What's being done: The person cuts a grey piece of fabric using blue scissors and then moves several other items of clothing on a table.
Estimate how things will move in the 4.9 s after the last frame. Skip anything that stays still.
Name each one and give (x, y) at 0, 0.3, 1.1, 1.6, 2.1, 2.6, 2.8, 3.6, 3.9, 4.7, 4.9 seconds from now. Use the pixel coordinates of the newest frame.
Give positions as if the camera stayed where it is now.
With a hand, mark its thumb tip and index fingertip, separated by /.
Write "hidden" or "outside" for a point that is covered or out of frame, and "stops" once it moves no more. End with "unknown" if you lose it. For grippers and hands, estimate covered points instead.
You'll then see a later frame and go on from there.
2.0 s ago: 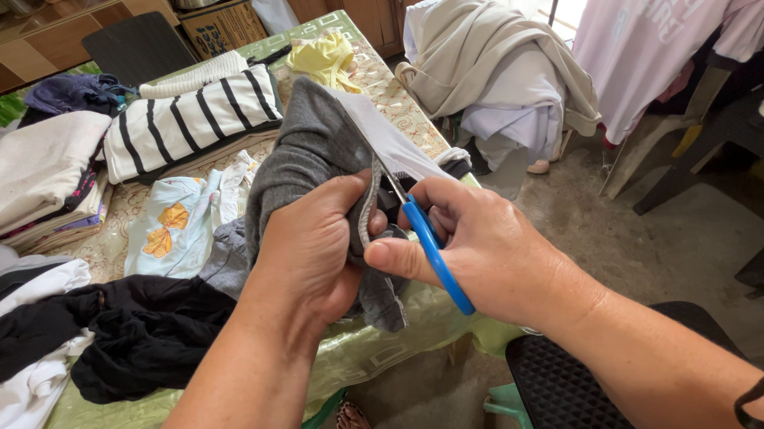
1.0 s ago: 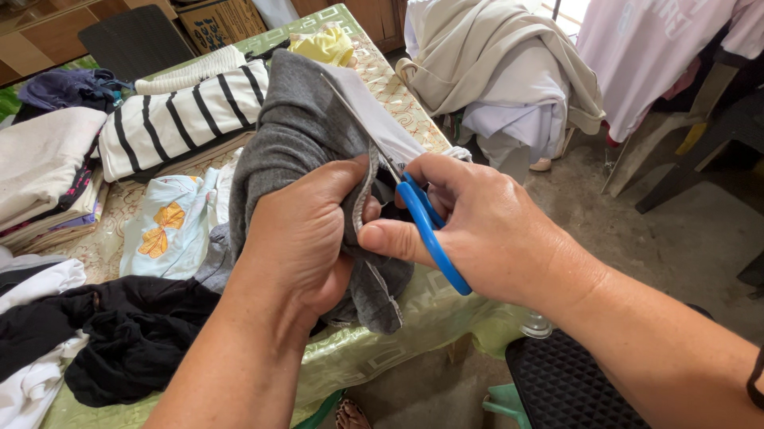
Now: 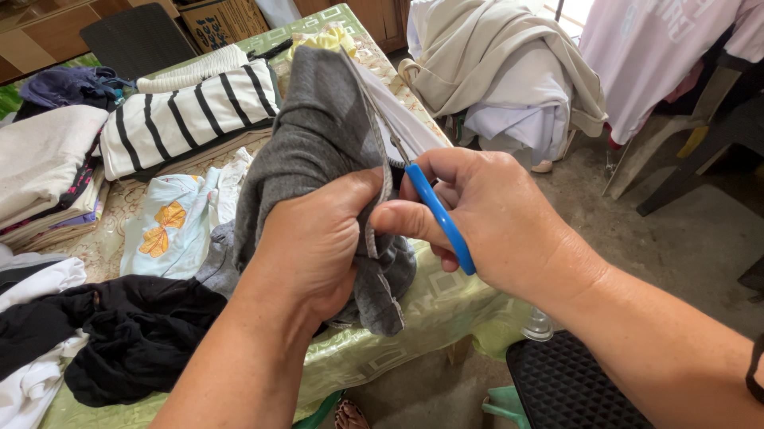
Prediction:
blue-handled scissors: (418, 181) (429, 178) (455, 267) (474, 198) (491, 201) (464, 292) (445, 260) (417, 225) (425, 221) (421, 208) (420, 203)
grey fabric garment: (316, 153) (322, 157) (358, 258) (361, 254) (349, 246) (339, 209) (330, 212) (326, 221) (326, 217) (313, 171) (310, 166)
left hand: (377, 168)/(400, 177) (373, 178)/(383, 174) (328, 152)/(334, 173) (339, 176)/(360, 183) (411, 187)/(436, 204) (330, 126)/(340, 129) (336, 144)/(341, 139) (353, 167)/(364, 157) (350, 164)/(361, 147) (367, 178)/(377, 162) (372, 179)/(385, 166)
right hand: (376, 221)/(408, 213) (388, 220)/(424, 217) (423, 306)/(454, 296) (430, 214)/(451, 208) (451, 204)/(469, 192) (433, 320)/(452, 301) (421, 301)/(432, 280) (382, 276)/(419, 245) (390, 272)/(428, 244) (388, 255)/(421, 237) (385, 246)/(417, 231)

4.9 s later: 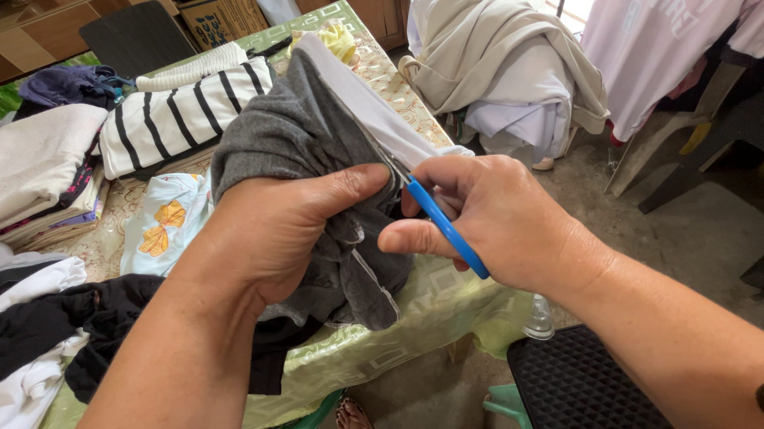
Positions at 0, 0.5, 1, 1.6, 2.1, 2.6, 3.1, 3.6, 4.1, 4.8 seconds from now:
blue-handled scissors: (421, 198) (422, 180) (430, 178) (448, 253) (464, 204) (437, 278) (436, 244) (448, 259) (451, 233) (461, 225)
grey fabric garment: (310, 161) (319, 161) (322, 168) (342, 232) (328, 213) (328, 220) (365, 244) (350, 219) (340, 218) (339, 216)
left hand: (373, 173)/(386, 160) (388, 179)/(401, 173) (391, 200)/(403, 194) (305, 142)/(317, 138) (304, 158)/(311, 159) (309, 161)/(321, 166) (359, 186)/(380, 186) (337, 165)/(341, 162) (337, 175)/(346, 165) (340, 168)/(345, 149)
right hand: (386, 241)/(419, 226) (385, 227)/(415, 215) (394, 226)/(427, 216) (414, 298)/(445, 266) (417, 199)/(430, 222) (405, 308)/(426, 297) (403, 284)/(415, 253) (418, 312)/(433, 265) (432, 293)/(432, 246) (441, 283)/(449, 246)

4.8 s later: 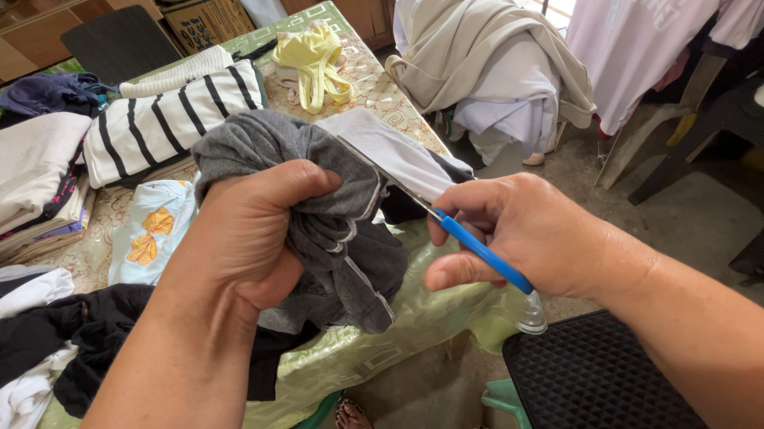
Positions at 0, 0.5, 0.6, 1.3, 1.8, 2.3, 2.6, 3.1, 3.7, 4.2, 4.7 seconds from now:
blue-handled scissors: (451, 225) (450, 223) (450, 221) (443, 242) (442, 264) (465, 252) (501, 239) (487, 266) (446, 250) (435, 234) (448, 234)
grey fabric garment: (328, 220) (329, 222) (329, 222) (356, 263) (328, 218) (337, 250) (383, 220) (344, 243) (338, 201) (330, 212) (338, 211)
left hand: (327, 172)/(333, 153) (342, 178)/(351, 155) (341, 176)/(351, 154) (334, 178)/(363, 207) (296, 143)/(308, 145) (400, 191)/(437, 218) (378, 172)/(401, 155) (417, 204)/(438, 215) (353, 144)/(354, 137) (357, 165)/(364, 154) (368, 166)/(380, 153)
right hand: (432, 284)/(440, 247) (428, 279)/(444, 241) (427, 279)/(445, 243) (413, 279)/(447, 231) (416, 292)/(431, 291) (433, 300)/(428, 231) (464, 286)/(465, 217) (448, 307)/(466, 226) (418, 296)/(425, 249) (405, 292)/(424, 237) (417, 289)/(438, 244)

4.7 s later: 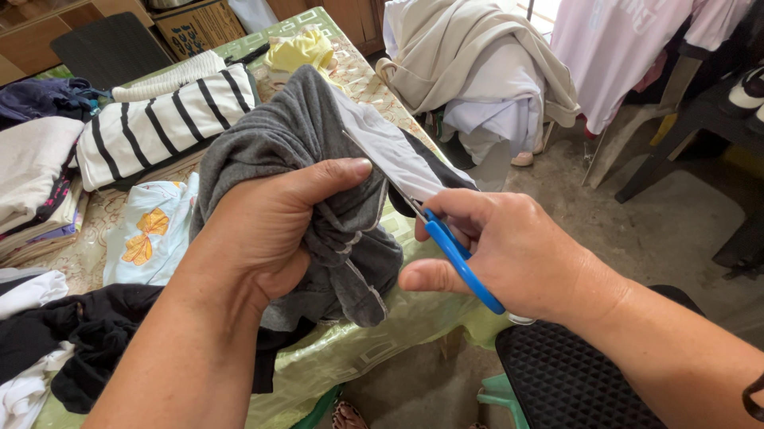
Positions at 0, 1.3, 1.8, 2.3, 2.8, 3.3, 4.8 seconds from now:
blue-handled scissors: (436, 229) (436, 214) (444, 238) (449, 254) (415, 245) (409, 211) (450, 255)
grey fabric garment: (328, 209) (322, 171) (373, 237) (324, 212) (323, 204) (327, 198) (344, 214)
left hand: (357, 164)/(368, 151) (390, 180)/(405, 177) (339, 133)/(402, 170) (326, 143)/(330, 152) (332, 151)/(341, 158) (352, 163)/(360, 165) (335, 140)/(353, 141)
right hand: (407, 283)/(427, 240) (401, 259)/(428, 235) (416, 285)/(440, 242) (418, 289)/(433, 285) (389, 289)/(414, 278) (371, 253)/(389, 221) (424, 297)/(445, 278)

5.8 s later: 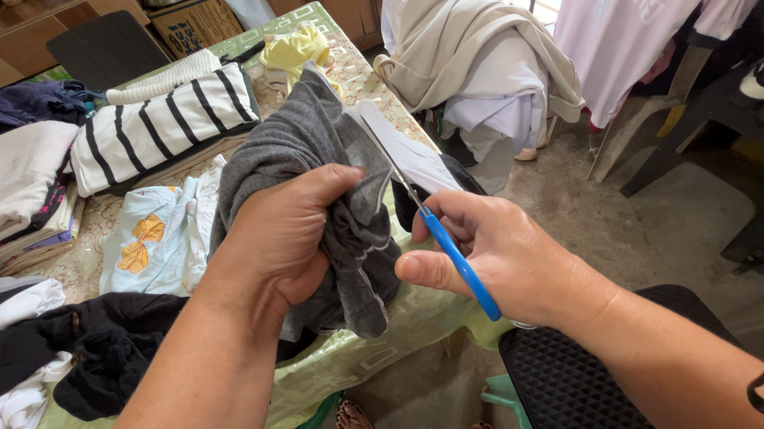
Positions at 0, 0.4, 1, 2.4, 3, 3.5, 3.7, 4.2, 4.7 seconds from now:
blue-handled scissors: (433, 224) (436, 222) (442, 221) (430, 208) (427, 198) (427, 193) (429, 199) (423, 196) (421, 192)
grey fabric garment: (322, 179) (316, 165) (310, 159) (307, 159) (302, 155) (307, 156) (300, 152) (300, 158) (302, 158)
left hand: (356, 167)/(376, 166) (358, 168)/(380, 166) (349, 158)/(368, 159) (365, 169)/(383, 168) (366, 177)/(382, 177) (365, 183)/(385, 189) (355, 179)/(373, 178) (354, 182)/(371, 178) (349, 184)/(366, 184)
right hand: (405, 268)/(422, 252) (404, 267)/(425, 252) (405, 266)/(438, 250) (396, 246)/(425, 233) (392, 238)/(420, 226) (391, 233)/(417, 225) (393, 239)/(429, 241) (392, 222)/(421, 230) (387, 219)/(421, 228)

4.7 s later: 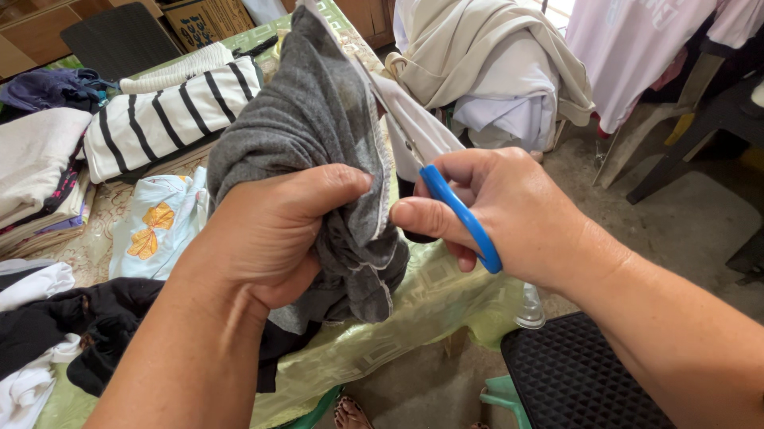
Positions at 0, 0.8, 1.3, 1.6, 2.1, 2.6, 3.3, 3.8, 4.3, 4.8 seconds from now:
blue-handled scissors: (434, 185) (441, 187) (429, 182) (441, 177) (449, 186) (378, 220) (457, 135) (313, 151) stops
grey fabric garment: (310, 149) (308, 146) (308, 152) (328, 161) (334, 165) (367, 263) (440, 297) (404, 324) (464, 306) (464, 306)
light blue garment with orange bow: (167, 219) (167, 219) (167, 219) (167, 219) (167, 219) (167, 219) (167, 219) (167, 219) (332, 242) (300, 197)
left hand: (357, 177)/(374, 177) (349, 171)/(370, 153) (353, 182)/(372, 180) (372, 185)/(388, 193) (370, 176)/(403, 123) (386, 190)/(400, 205) (391, 220)/(413, 243) (392, 229)/(408, 276) (370, 276)/(350, 240) (324, 209)/(313, 176)
right hand: (395, 213)/(428, 223) (400, 217)/(432, 233) (394, 212)/(433, 237) (398, 205)/(427, 221) (407, 219)/(436, 215) (383, 276)/(406, 206) (482, 150)/(486, 126) (427, 292)/(411, 264) (490, 223)/(523, 195) (405, 205)/(426, 141)

